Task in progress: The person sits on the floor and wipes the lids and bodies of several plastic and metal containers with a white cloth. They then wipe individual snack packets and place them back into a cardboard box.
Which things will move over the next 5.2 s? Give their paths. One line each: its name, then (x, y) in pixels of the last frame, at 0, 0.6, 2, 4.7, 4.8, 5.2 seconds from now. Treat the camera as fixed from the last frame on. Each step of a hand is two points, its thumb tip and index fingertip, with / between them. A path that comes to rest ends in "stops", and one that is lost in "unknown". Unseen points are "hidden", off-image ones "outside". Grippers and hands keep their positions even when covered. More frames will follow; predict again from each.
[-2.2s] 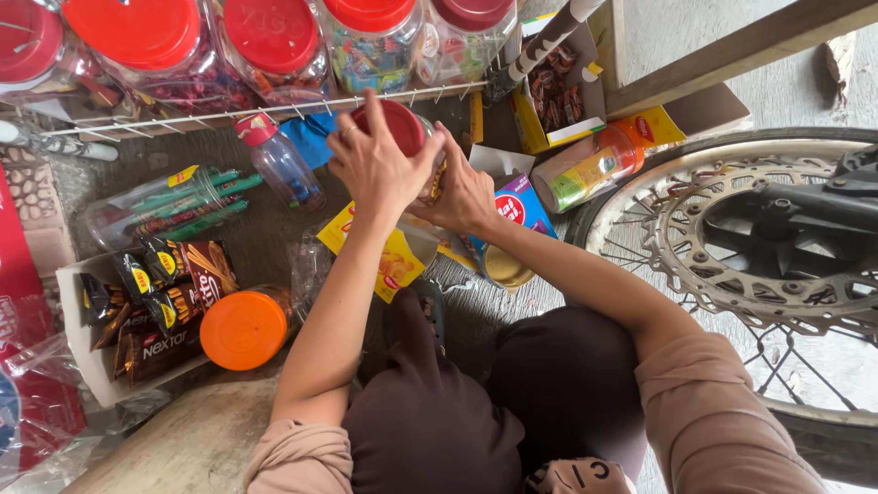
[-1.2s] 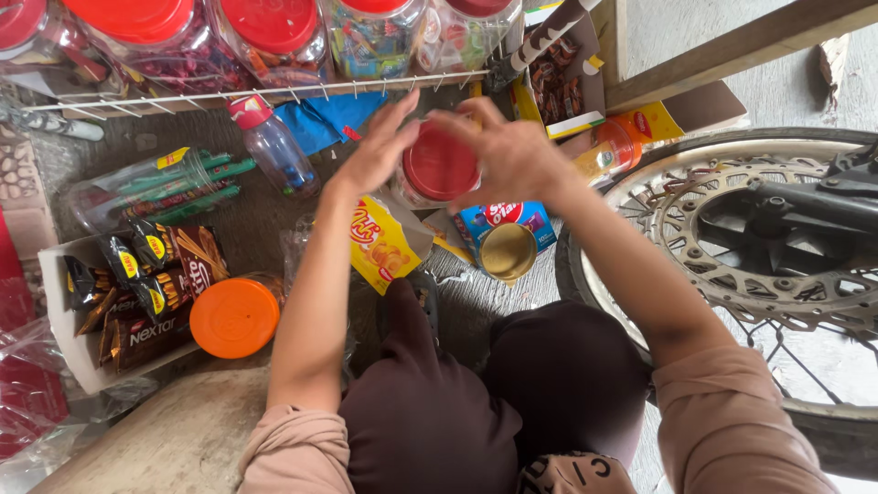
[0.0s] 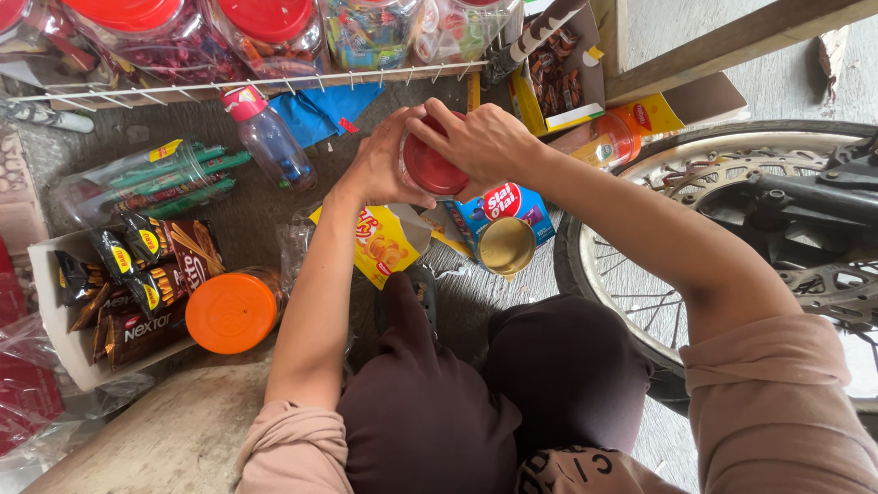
small clear jar with dark red lid: (434, 161) (439, 156) (550, 128) hidden hidden hidden
red-lidded jar of pastel sweets: (464, 25) (464, 25) (457, 116) (446, 11) stops
left hand: (428, 207)/(418, 109) (426, 207)/(418, 108) (449, 181)/(423, 66) unknown
right hand: (466, 202)/(417, 116) (447, 142)/(441, 92) (516, 92)/(507, 78) (433, 1)/outside (434, 0)/outside outside

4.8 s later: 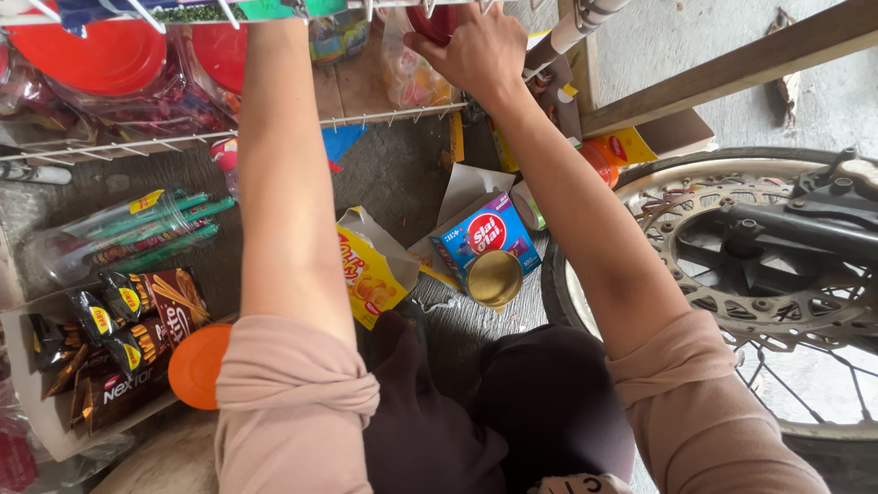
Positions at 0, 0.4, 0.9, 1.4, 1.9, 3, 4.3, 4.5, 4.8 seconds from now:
red-lidded jar of pastel sweets: (420, 58) (418, 58) (402, 68) (418, 93) stops
clear bottle with pink cap: (229, 167) (229, 167) (229, 167) (242, 185) (306, 197) (361, 175) (335, 157) (349, 165) (374, 156)
crumpled white cloth: hidden hidden hidden hidden (396, 197) (358, 170) (380, 168) (396, 185) (415, 204)
right hand: (408, 42)/(458, 19) (415, 37)/(451, 8) (410, 67)/(437, 26) (385, 203)/(381, 183) (374, 205)/(345, 163) (385, 174)/(356, 132) (392, 180)/(370, 141) (405, 158)/(376, 151) (408, 174)/(382, 181)

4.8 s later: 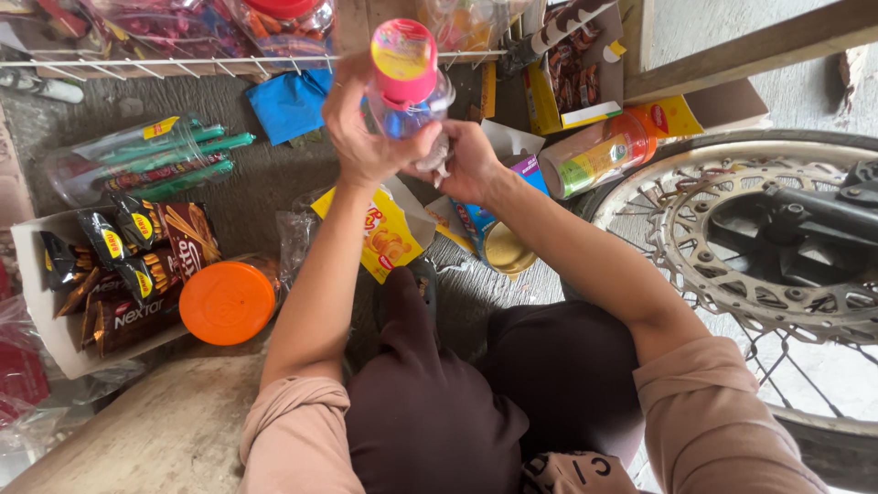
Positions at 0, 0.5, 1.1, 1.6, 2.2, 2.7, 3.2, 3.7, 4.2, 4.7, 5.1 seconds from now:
clear bottle with pink cap: (407, 85) (399, 51) (392, 23) stops
clear jar of green sausage sticks: (134, 162) (134, 162) (134, 162) (134, 162) (169, 153) (375, 115) (358, 103) stops
round gold lid: (510, 247) (510, 247) (510, 247) (510, 247) (510, 247) (508, 247) (506, 153) (463, 91) (435, 67) (446, 69) (455, 136)
crumpled white cloth: (435, 156) (430, 157) (451, 119) (446, 128) (517, 182) (522, 183) (537, 137) (565, 53) (441, 86) (443, 91) (502, 144)
right hand: (431, 123)/(402, 129) (429, 136)/(402, 148) (458, 100)/(440, 90) (451, 112)/(433, 106) (491, 211)/(489, 196) (488, 200)/(491, 195) (486, 168)/(465, 152) (576, 35)/(578, 18) (468, 105)/(436, 59) (477, 105)/(446, 62) (476, 81)/(453, 82)

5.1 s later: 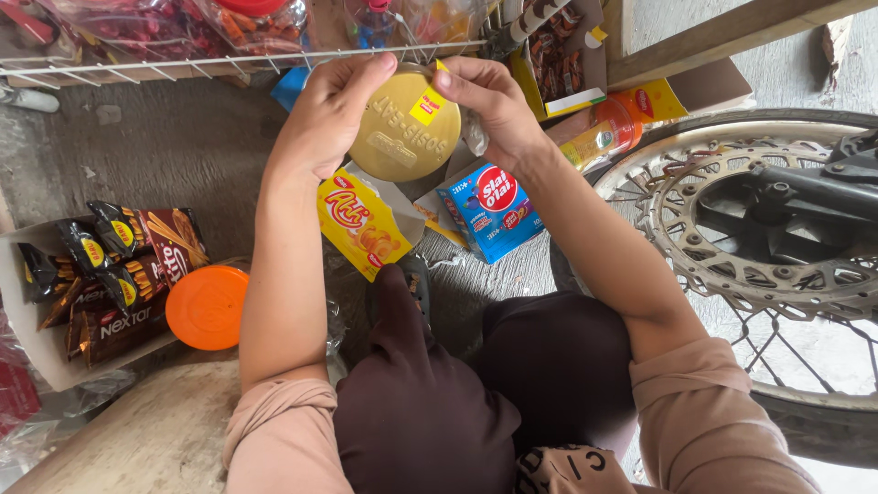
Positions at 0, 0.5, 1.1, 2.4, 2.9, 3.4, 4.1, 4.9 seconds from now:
clear jar of green sausage sticks: (323, 101) (323, 101) (323, 101) (323, 101) (323, 101) (323, 101) (314, 140) (329, 147)
round gold lid: (405, 126) (417, 125) (427, 116) (363, 77) (341, 98) (336, 108) (329, 103) (337, 109)
crumpled white cloth: (475, 134) hidden hidden (598, 16) (453, 87) hidden hidden hidden
left hand: (386, 63)/(402, 84) (394, 55)/(404, 96) (395, 43)/(421, 61) (306, 11)/(326, 45) (332, 57)/(299, 63) (300, 103)/(285, 57) (381, 144)/(303, 92) (297, 138)/(262, 91)
right hand: (443, 72)/(421, 75) (437, 91)/(444, 66) (465, 68)/(474, 47) outside (434, 76)/(435, 26) (382, 167)/(298, 67) (328, 153)/(346, 44) (253, 333)/(178, 318)

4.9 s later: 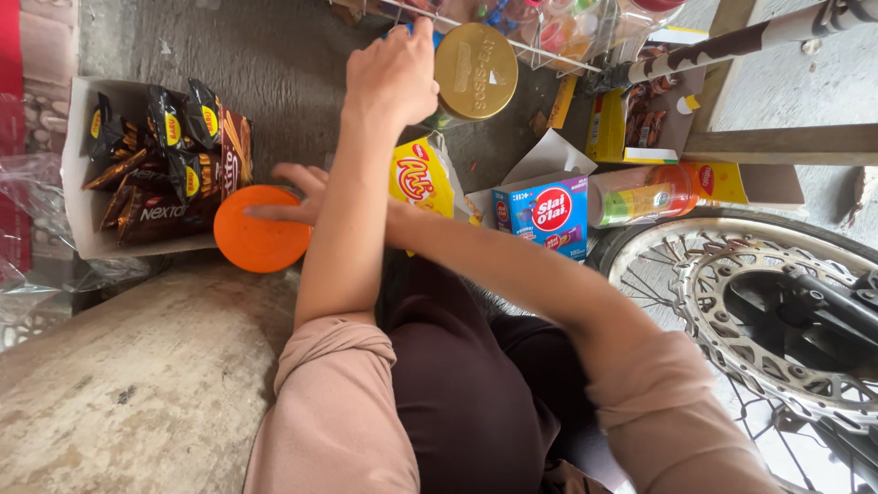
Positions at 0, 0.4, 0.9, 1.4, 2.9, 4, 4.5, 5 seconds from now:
sausage jar with orange-green label: (293, 218) (289, 222) (434, 166) (554, 159) (562, 81) (614, 161) (541, 170) (498, 187)
round orange lid: (261, 229) (264, 217) (486, 81) (660, 65) hidden hidden (498, 114) (567, 112)
crumpled white cloth: hidden hidden hidden hidden (602, 81) hidden hidden (591, 105)
left hand: (427, 82)/(417, 23) (462, 78)/(454, 16) (532, 67)/outside (536, 182)/(584, 61) (550, 49)/(562, 8) (574, 204)/(590, 122) (506, 190)/(518, 155) (575, 164)/(582, 68)
right hand: (308, 252)/(248, 209) (291, 264)/(250, 195) (471, 131)/(474, 56) (704, 119)/(677, 41) (593, 139)/(591, 92) (579, 111)/(558, 105) (502, 146)/(522, 94) (586, 107)/(593, 99)

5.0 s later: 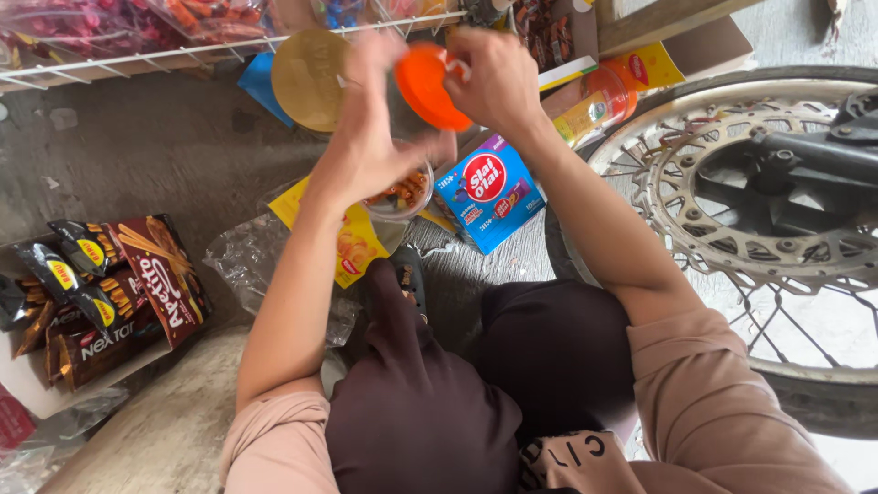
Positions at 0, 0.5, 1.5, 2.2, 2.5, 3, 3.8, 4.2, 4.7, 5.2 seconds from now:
sausage jar with orange-green label: (398, 189) (398, 189) (398, 189) (398, 189) (398, 189) (380, 217) (429, 81) (420, 58) (412, 67) (362, 87)
round orange lid: (434, 86) (375, 83) (389, 97) (386, 111) (391, 179) (382, 186) (567, 63) (549, 36) (516, 38) (468, 46)
crumpled white cloth: (454, 69) (471, 51) (368, 97) (398, 87) (380, 163) (369, 178) (608, 11) (577, 6) (542, 0) outside
left hand: (442, 148)/(393, 54) (304, 61)/(365, 12) (303, 66)/(400, 40) (344, 56)/(403, 52) (309, 37)/(319, 41) (334, 44)/(346, 39) (306, 54)/(385, 45) (350, 88)/(319, 6) (224, 44)/(209, 23) (190, 40)/(213, 34)
right hand: (450, 73)/(453, 61) (451, 52)/(464, 16) (405, 130)/(376, 116) (394, 184)/(371, 45) (420, 219)/(356, 132) (412, 223)/(349, 156) (531, 147)/outside (550, 50)/outside (496, 40)/outside (439, 85)/outside

